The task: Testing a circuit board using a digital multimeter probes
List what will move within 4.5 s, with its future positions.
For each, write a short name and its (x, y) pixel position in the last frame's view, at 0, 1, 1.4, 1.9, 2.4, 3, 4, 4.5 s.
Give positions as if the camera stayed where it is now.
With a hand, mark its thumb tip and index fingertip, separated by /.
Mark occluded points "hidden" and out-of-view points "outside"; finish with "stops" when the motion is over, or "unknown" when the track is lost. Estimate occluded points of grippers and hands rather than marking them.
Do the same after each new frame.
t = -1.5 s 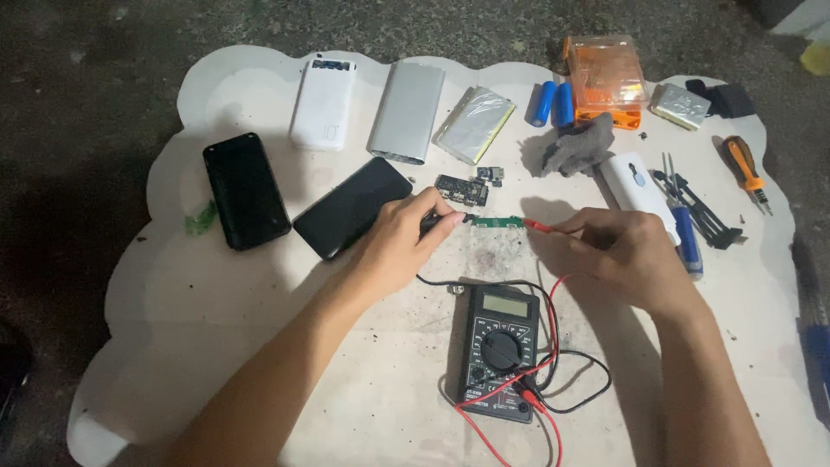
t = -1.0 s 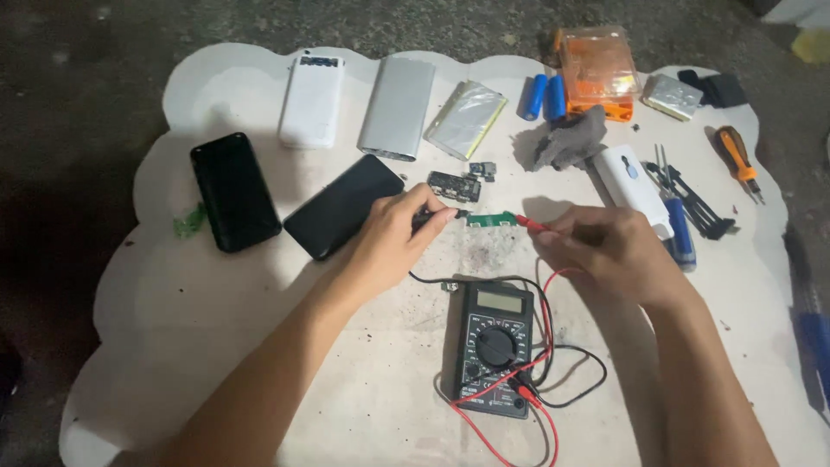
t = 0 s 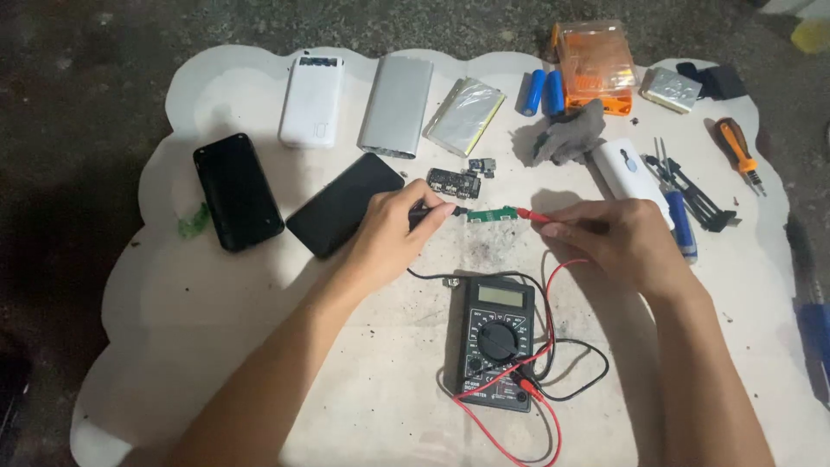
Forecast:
red multimeter probe: (555, 222) (549, 224) (535, 231) (532, 228) (534, 228) (537, 230) (555, 214) (559, 222)
right hand: (551, 235)/(547, 220) (552, 234)/(544, 226) (522, 234)/(532, 231) (521, 237)/(518, 231) (522, 237)/(524, 257) (530, 241)/(525, 231) (554, 224)/(542, 207) (561, 230)/(549, 221)

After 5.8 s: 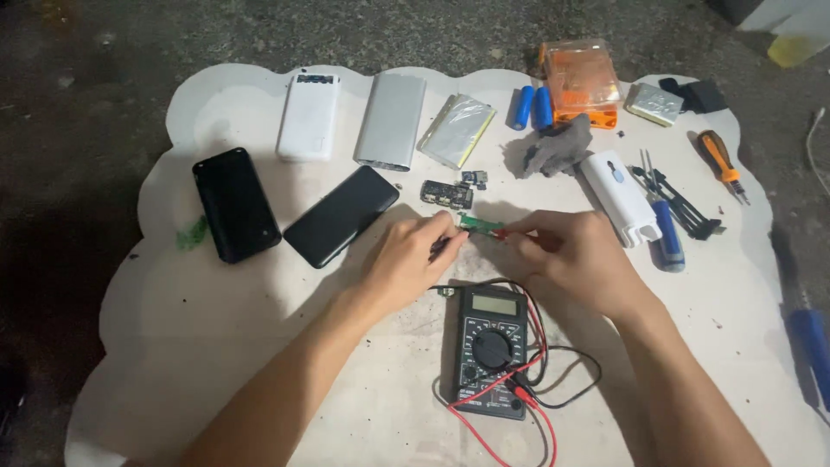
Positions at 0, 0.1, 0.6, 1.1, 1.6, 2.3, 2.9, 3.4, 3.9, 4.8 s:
black multimeter probe: (440, 243) (432, 237) (429, 218) (459, 234) (464, 226) (475, 220) (472, 235) (467, 237) (465, 238) (470, 258)
red multimeter probe: (529, 237) (535, 236) (536, 209) (513, 214) (516, 215) (518, 218) (506, 227) (506, 230) stops
left hand: (463, 238)/(451, 243) (459, 230)/(444, 232) (446, 217)/(442, 217) (429, 190)/(470, 231) (423, 190)/(458, 210) (448, 207)/(457, 181) (435, 201)/(463, 201) (435, 210)/(465, 212) (467, 219)/(471, 258) (475, 255)/(462, 294)
right hand: (516, 241)/(512, 235) (518, 240)/(510, 235) (537, 212)/(526, 190) (487, 262)/(488, 224) (503, 239)/(497, 236) (501, 238)/(498, 241) (491, 249)/(485, 248) (490, 252)/(488, 251) (486, 257)/(483, 252) (489, 267)/(493, 261)

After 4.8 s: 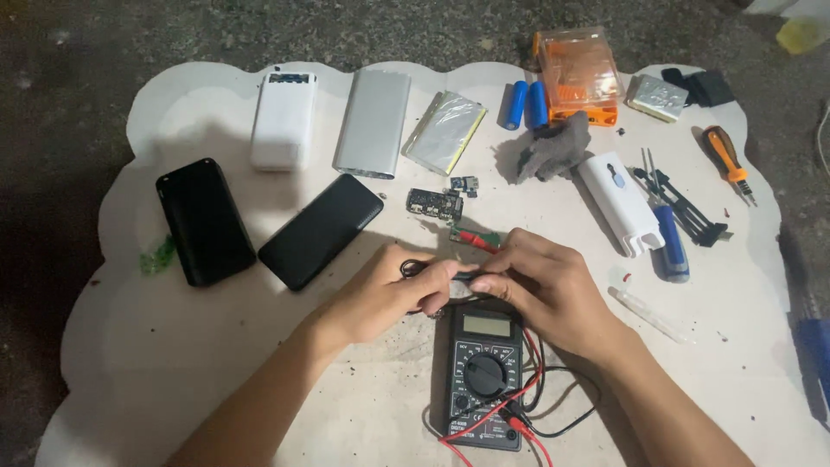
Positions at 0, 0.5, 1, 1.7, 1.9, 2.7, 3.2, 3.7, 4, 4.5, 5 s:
black multimeter probe: (454, 274) (449, 266) (423, 239) (415, 227) (412, 225) (411, 225) (409, 221) (416, 234) (416, 234) (422, 228) (435, 230)
red multimeter probe: (493, 248) (507, 232) (526, 211) (551, 185) (550, 206) (523, 218) (526, 219) (532, 203) (566, 193) (544, 215) (532, 216)
left hand: (459, 271)/(447, 313) (462, 256)/(462, 292) (426, 227)/(435, 252) (414, 214)/(429, 235) (414, 216)/(425, 237) (414, 214)/(425, 239) (410, 210)/(423, 232) (430, 226)/(426, 256) (428, 223)/(427, 253) (439, 220)/(428, 254) (458, 216)/(442, 251)
right hand: (475, 283)/(479, 275) (479, 270)/(483, 261) outside (570, 223)/(533, 202) (553, 233)/(527, 219) (490, 250)/(492, 235) (506, 228)/(503, 239) (492, 229)/(500, 210) (538, 230)/(545, 166) (557, 188)/(531, 211) (532, 191)/(519, 215)

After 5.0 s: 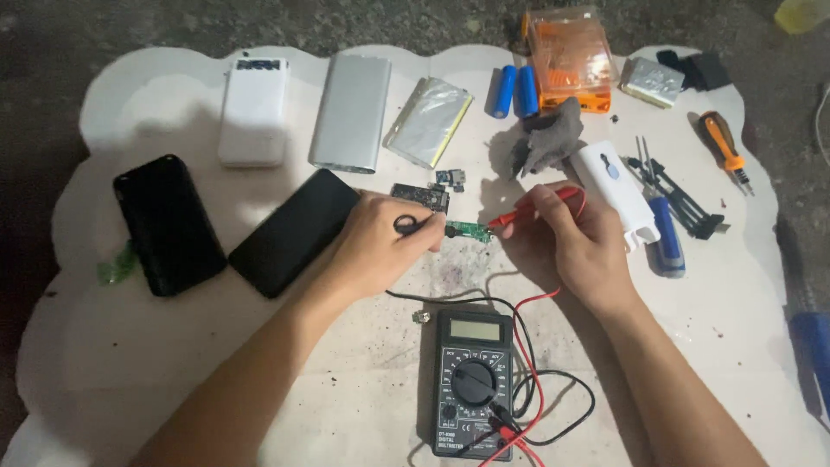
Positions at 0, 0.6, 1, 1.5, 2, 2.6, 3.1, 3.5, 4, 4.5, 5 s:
black multimeter probe: (425, 230) (413, 226) (412, 224) (411, 227) (413, 224) (405, 225) (407, 233) (411, 228) (405, 220) (403, 224) (397, 208)
small green circuit board: (468, 231) (468, 231) (468, 231) (468, 231) (468, 231) (464, 234) (466, 235) (467, 229) (471, 227) (473, 254) (480, 235)
left hand: (448, 214)/(433, 251) (427, 211)/(414, 245) (423, 212)/(410, 245) (426, 207)/(411, 241) (430, 212)/(417, 244) (417, 216)/(409, 248) (417, 218)/(403, 249) (425, 217)/(411, 250) (418, 208)/(414, 244) (414, 209)/(411, 249) (411, 191)/(422, 224)
right hand: (526, 186)/(513, 211) (531, 188)/(515, 207) (549, 190)/(535, 206) (547, 195)/(531, 207) (528, 191)/(512, 216) (532, 196)/(520, 210) (527, 196)/(510, 215) (535, 196)/(514, 213) (548, 190)/(527, 207) (538, 193)/(517, 217) (551, 193)/(530, 212)

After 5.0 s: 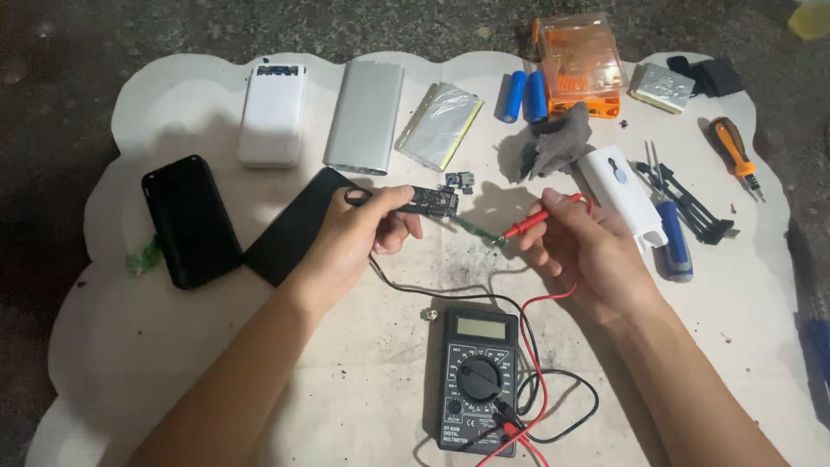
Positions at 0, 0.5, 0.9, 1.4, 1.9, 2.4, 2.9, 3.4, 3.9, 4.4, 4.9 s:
black multimeter probe: (398, 206) (409, 229) (398, 234) (397, 234) (396, 233) (410, 239) (414, 228) stops
red multimeter probe: (537, 218) (520, 223) (513, 230) (511, 226) (515, 224) (527, 230) (531, 220) stops
small green circuit board: (479, 232) (450, 247) stops
left hand: (412, 189)/(423, 222) (426, 219)/(422, 253) (411, 229)/(397, 259) (410, 227)/(396, 260) (408, 229)/(393, 262) (420, 231)/(410, 264) (430, 218)/(414, 248) (433, 218)/(401, 255) (431, 221)/(392, 248) (426, 216)/(391, 250) (428, 210)/(397, 245)
right hand: (550, 192)/(530, 211) (517, 214)/(510, 217) (512, 225)/(500, 226) (508, 222)/(497, 222) (510, 220)/(501, 219) (527, 219)/(517, 218) (537, 205)/(520, 218) (522, 206)/(525, 211) (577, 220)/(648, 150) outside/(212, 433) (234, 401)/(232, 385)

